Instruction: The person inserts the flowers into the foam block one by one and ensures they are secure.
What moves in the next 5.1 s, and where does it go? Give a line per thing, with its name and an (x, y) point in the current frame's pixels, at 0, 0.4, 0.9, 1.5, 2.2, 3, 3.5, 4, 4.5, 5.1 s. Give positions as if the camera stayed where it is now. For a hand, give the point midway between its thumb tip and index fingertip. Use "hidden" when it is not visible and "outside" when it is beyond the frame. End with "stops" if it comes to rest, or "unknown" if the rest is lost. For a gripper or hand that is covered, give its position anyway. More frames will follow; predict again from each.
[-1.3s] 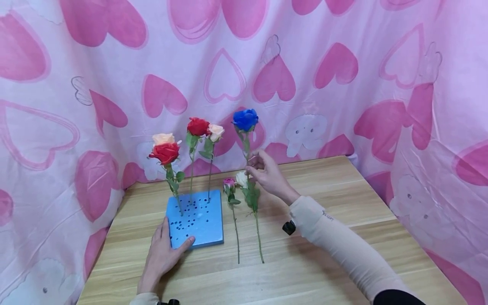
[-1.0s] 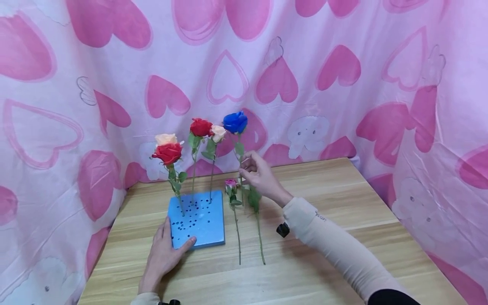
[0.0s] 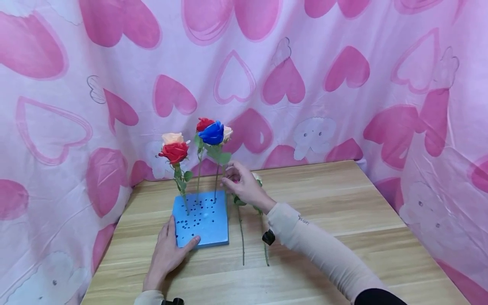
blue artificial rose: (213, 135) (209, 135) (201, 136) (196, 137) (193, 140) (194, 143) (201, 142) stops
right hand: (221, 175) (214, 175) (207, 175) (200, 176) (198, 177) (196, 177) (199, 182) (206, 182) (213, 181) (223, 178)

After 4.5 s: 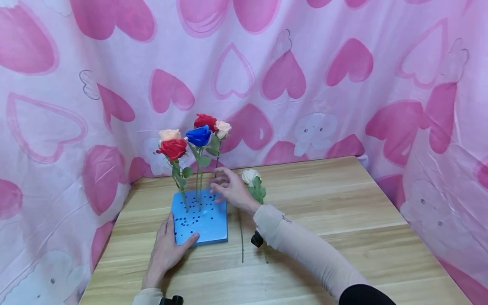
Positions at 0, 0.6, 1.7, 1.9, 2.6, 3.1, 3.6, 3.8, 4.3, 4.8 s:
right hand: (211, 178) (222, 176) (253, 177) (257, 178) (266, 189) (266, 198) (263, 205) (262, 208) stops

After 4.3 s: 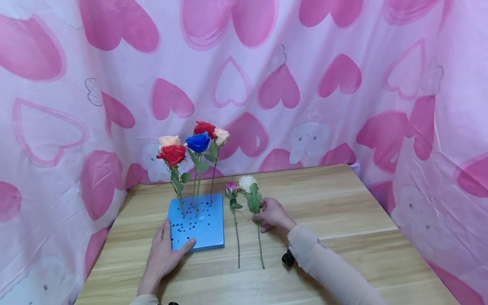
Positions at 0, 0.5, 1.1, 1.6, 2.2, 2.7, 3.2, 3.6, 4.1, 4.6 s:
white artificial rose: (247, 184) (247, 184) (251, 184) (251, 181) (250, 170) (248, 156) (243, 146) (231, 142) (221, 143) (213, 139)
right hand: (256, 215) (256, 215) (259, 217) (260, 214) (257, 204) (254, 191) (247, 184) (234, 184) (222, 184) (213, 181)

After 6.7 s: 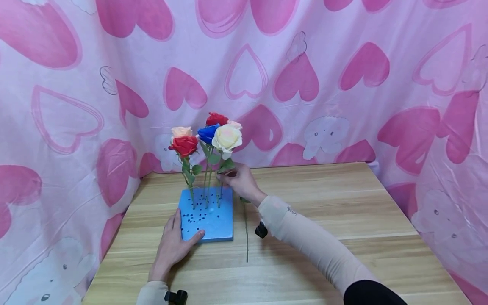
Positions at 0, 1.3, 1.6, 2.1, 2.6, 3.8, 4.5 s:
white artificial rose: (227, 139) (240, 134) stops
pink artificial rose: (244, 202) (244, 202) (244, 202) (244, 202) (244, 202) (244, 202) (257, 183)
right hand: (218, 173) (222, 181) (223, 179) (231, 177) (244, 180) (247, 205) (244, 209)

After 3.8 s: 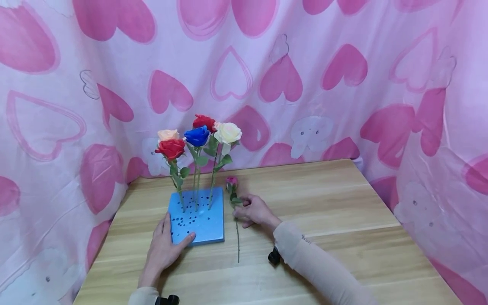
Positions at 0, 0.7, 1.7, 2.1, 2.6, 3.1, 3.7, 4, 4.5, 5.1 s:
pink artificial rose: (232, 183) (232, 183) (232, 183) (233, 181) (241, 175) (253, 153) (257, 136) (250, 137) (228, 140) (204, 143)
right hand: (237, 206) (234, 209) (237, 211) (239, 207) (244, 203) (253, 186) (254, 175) (248, 179) (232, 184) (208, 185)

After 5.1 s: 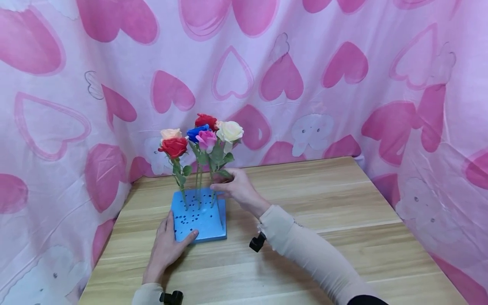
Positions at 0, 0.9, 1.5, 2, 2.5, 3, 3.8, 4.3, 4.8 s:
pink artificial rose: (207, 141) (186, 148) (179, 152) (179, 155) (178, 158) (182, 158) (202, 160) (219, 159) (220, 158)
right hand: (210, 183) (187, 184) (177, 185) (176, 188) (176, 190) (177, 191) (188, 195) (197, 198) (206, 199)

